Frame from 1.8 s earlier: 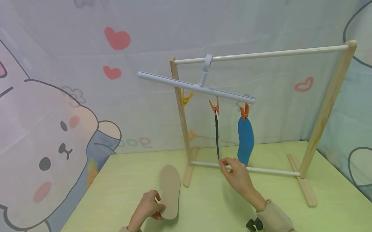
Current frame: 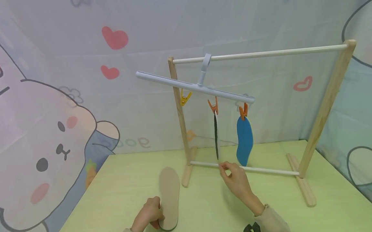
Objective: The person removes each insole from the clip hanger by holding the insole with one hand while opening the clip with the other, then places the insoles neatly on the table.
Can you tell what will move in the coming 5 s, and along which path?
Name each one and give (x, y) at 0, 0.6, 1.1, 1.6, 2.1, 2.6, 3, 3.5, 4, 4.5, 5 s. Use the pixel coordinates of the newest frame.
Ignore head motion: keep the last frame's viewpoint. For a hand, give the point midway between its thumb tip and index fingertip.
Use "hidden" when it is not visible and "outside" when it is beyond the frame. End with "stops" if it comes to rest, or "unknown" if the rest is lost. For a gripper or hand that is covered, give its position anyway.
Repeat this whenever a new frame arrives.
left hand: (162, 207) (164, 208) (163, 208) (164, 208) (165, 201) (165, 194) (167, 190) (171, 183) (175, 175) (183, 167) (187, 158)
right hand: (216, 165) (216, 165) (215, 165) (215, 165) (216, 165) (217, 164) (217, 164) (217, 163) (217, 161) (216, 156) (216, 154)

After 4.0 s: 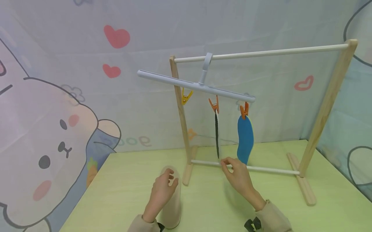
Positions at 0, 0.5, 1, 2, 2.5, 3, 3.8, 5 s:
left hand: (176, 173) (183, 166) (188, 156) (197, 153) (200, 154) (204, 153) (205, 152) (211, 152)
right hand: (217, 160) (217, 155) (216, 153) (214, 147) (214, 143) (215, 139) (217, 134) (218, 125)

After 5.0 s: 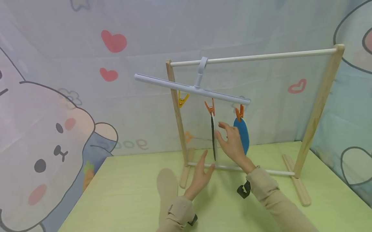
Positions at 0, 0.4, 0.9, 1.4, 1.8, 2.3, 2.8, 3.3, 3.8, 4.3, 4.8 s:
left hand: (208, 154) (209, 154) (210, 155) (211, 155) (211, 154) (212, 153) (211, 152) (211, 153) (213, 153) (213, 154) (215, 156)
right hand: (214, 127) (213, 124) (212, 119) (210, 114) (209, 112) (208, 109) (208, 108) stops

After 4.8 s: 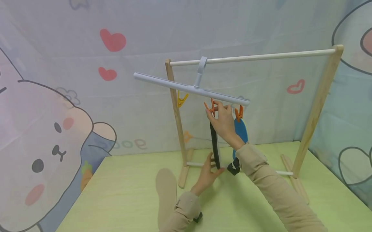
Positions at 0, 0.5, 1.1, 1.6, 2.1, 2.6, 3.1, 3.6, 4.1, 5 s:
black insole with white underside: (215, 142) (217, 144) (218, 144) (219, 144) (219, 145) (219, 145) (220, 145) (218, 146) (217, 147) (213, 150)
left hand: (214, 157) (217, 159) (220, 161) (221, 161) (222, 162) (222, 163) (222, 164) (220, 164) (218, 166) (216, 170)

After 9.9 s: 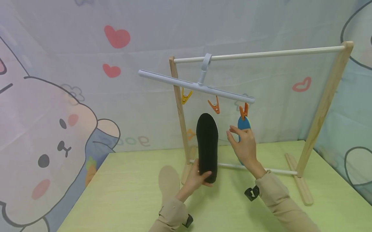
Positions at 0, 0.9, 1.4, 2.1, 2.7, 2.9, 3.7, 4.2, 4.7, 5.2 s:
black insole with white underside: (208, 148) (207, 153) (206, 155) (200, 159) (192, 165) (188, 165) (184, 168) (181, 170) (175, 171) (169, 173)
left hand: (206, 163) (204, 167) (203, 168) (195, 168) (184, 170) (179, 169) (175, 168) (170, 170) (165, 168) (161, 166)
right hand: (224, 129) (225, 136) (225, 140) (226, 144) (228, 148) (228, 149) (228, 151) stops

